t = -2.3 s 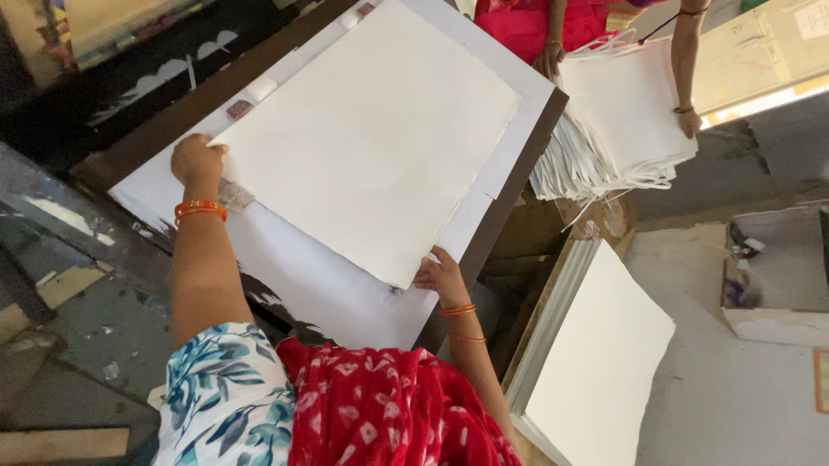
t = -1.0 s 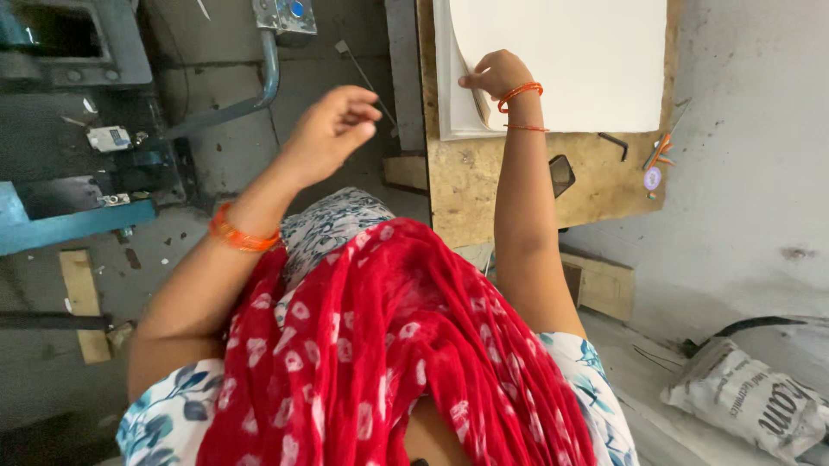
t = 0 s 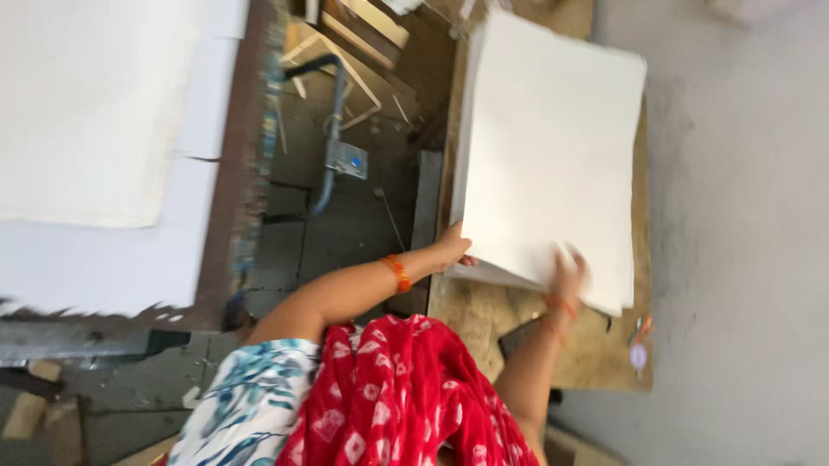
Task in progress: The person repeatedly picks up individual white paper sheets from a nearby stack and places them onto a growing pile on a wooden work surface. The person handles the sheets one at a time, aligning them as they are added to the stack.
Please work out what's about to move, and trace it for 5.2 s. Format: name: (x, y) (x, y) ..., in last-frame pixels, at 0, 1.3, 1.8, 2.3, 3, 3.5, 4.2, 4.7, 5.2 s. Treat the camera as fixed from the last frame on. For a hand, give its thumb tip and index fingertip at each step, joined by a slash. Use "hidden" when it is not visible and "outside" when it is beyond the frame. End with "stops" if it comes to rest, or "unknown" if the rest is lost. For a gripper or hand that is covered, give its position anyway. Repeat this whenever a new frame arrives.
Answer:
white paper sheet: (554, 158) (154, 29) hidden hidden hidden (151, 96) hidden hidden hidden
white paper sheet: hidden (481, 160) (528, 126) (541, 195) (551, 200) (549, 166) outside (69, 5) hidden
white paper sheet: hidden hidden hidden hidden hidden hidden (516, 145) (516, 145) (540, 140)
left hand: (466, 238)/(472, 221) outside unknown
right hand: (555, 250)/(570, 250) (288, 130)/(285, 115) (450, 201)/(478, 196) (468, 215)/(484, 210) (463, 218)/(481, 213) (542, 237)/(556, 232) (357, 103)/(366, 80) (306, 125)/(307, 116) (467, 200)/(497, 204)

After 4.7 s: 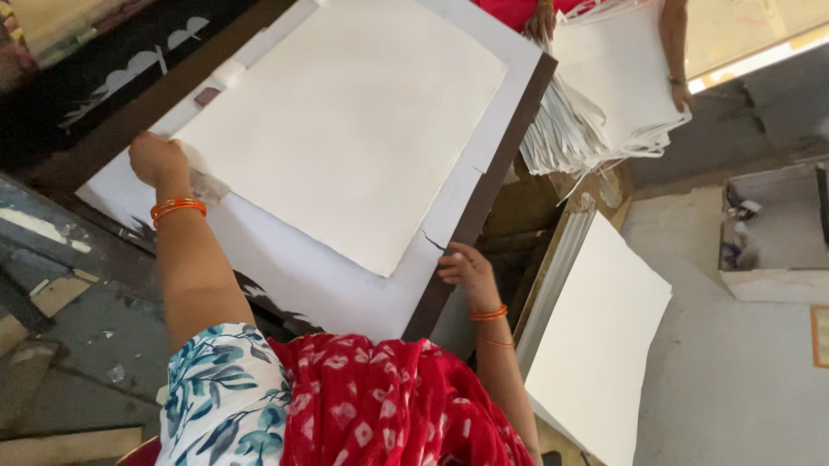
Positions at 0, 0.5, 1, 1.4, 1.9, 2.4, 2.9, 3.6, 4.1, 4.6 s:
white paper sheet: (600, 339) (610, 332) (600, 358) (599, 369) (598, 359) (593, 344) (595, 346) (596, 346) (598, 348) (593, 325)
right hand: (461, 255)/(456, 246) (525, 346)/(546, 358) (528, 351)/(533, 351) (527, 354)/(535, 352) (532, 346)/(543, 342) (531, 363)/(531, 363) (527, 351)/(533, 354) (526, 385)/(536, 356) (526, 380)/(535, 357) (561, 388)/(563, 378)

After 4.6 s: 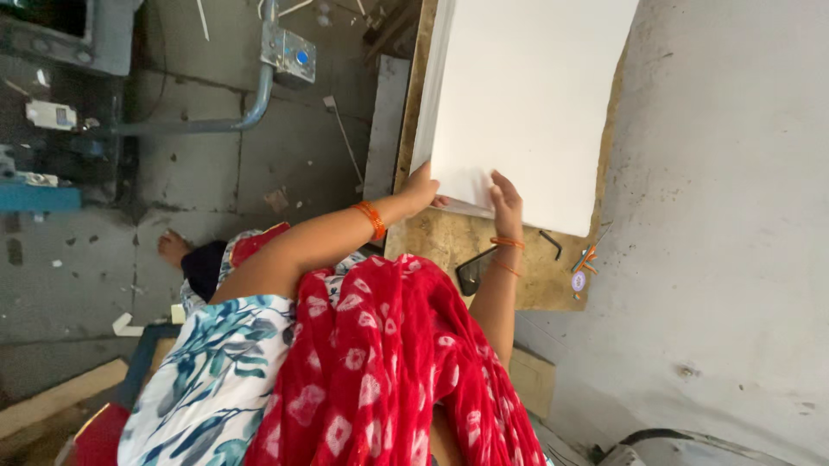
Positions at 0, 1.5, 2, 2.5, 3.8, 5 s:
white paper sheet: (528, 97) outside (9, 58) hidden hidden hidden
white paper sheet: hidden (512, 85) (512, 85) (530, 122) (533, 145) (521, 117)
left hand: (432, 181)/(438, 166) outside unknown
right hand: (493, 190)/(497, 178) (199, 86)/(202, 60) (442, 132)/(466, 133) (457, 153)/(472, 152) (443, 155)/(460, 148) (442, 150)/(454, 150)

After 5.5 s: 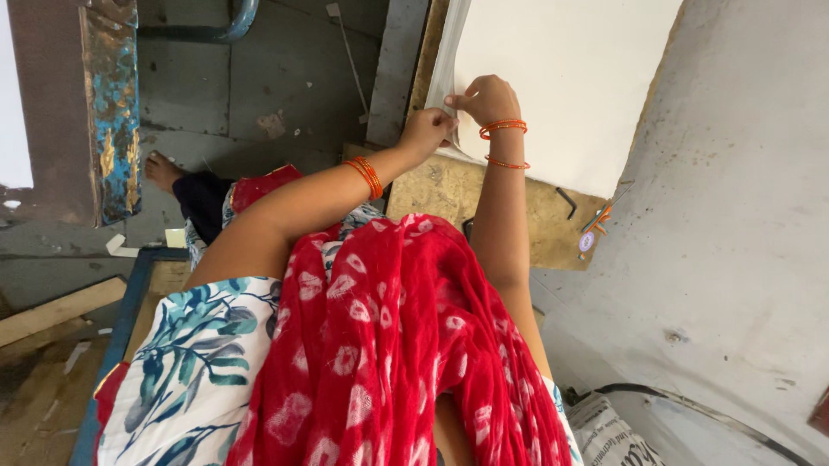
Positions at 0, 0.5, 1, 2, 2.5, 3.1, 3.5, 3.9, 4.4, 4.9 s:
white paper sheet: (561, 75) (565, 73) (565, 64) outside outside outside outside hidden hidden hidden
white paper sheet: hidden hidden hidden (593, 5) (593, 5) (593, 5) (593, 5) (570, 37) (551, 94) (548, 86)
left hand: (456, 120)/(453, 131) (455, 120)/(455, 129) (457, 112)/(445, 103) outside outside outside unknown
right hand: (447, 103)/(471, 99) (451, 102)/(472, 102) (463, 87)/(478, 90) (495, 128)/(507, 108) outside outside (413, 26)/(443, 29) (438, 84)/(459, 87) (461, 85)/(474, 92) (457, 84)/(475, 85)

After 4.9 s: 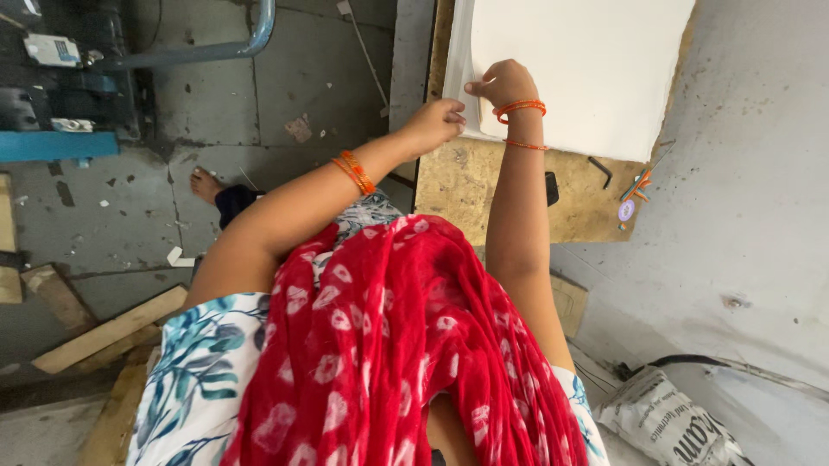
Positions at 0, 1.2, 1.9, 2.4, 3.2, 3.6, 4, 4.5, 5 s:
white paper sheet: (576, 58) outside outside hidden hidden hidden hidden hidden hidden
white paper sheet: hidden outside outside outside (585, 48) (576, 51) outside outside outside
left hand: (461, 127)/(462, 109) outside outside unknown
right hand: (467, 89)/(488, 84) (422, 39)/(427, 2) (152, 14)/outside (448, 56)/(487, 47) (479, 73)/(492, 72) (468, 73)/(485, 66) (500, 64)/(511, 58) (494, 118)/(508, 97) outside

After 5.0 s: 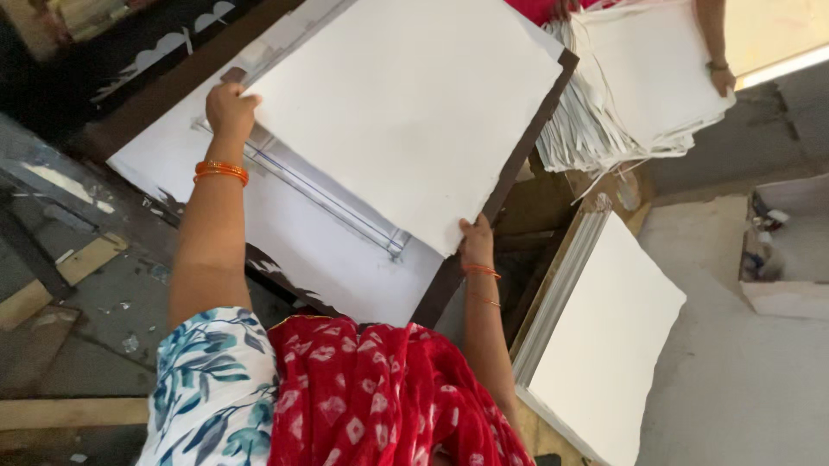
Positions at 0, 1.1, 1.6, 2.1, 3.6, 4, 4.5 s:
white paper sheet: (606, 337) (604, 353) (590, 382) (609, 346) (406, 104) (391, 86) hidden
right hand: (462, 222)/(465, 208) (529, 358)/(540, 358) (529, 364)/(535, 364) (544, 372)/(546, 367) (461, 220)/(469, 208) (449, 237)/(454, 217) (545, 285)/(553, 286)

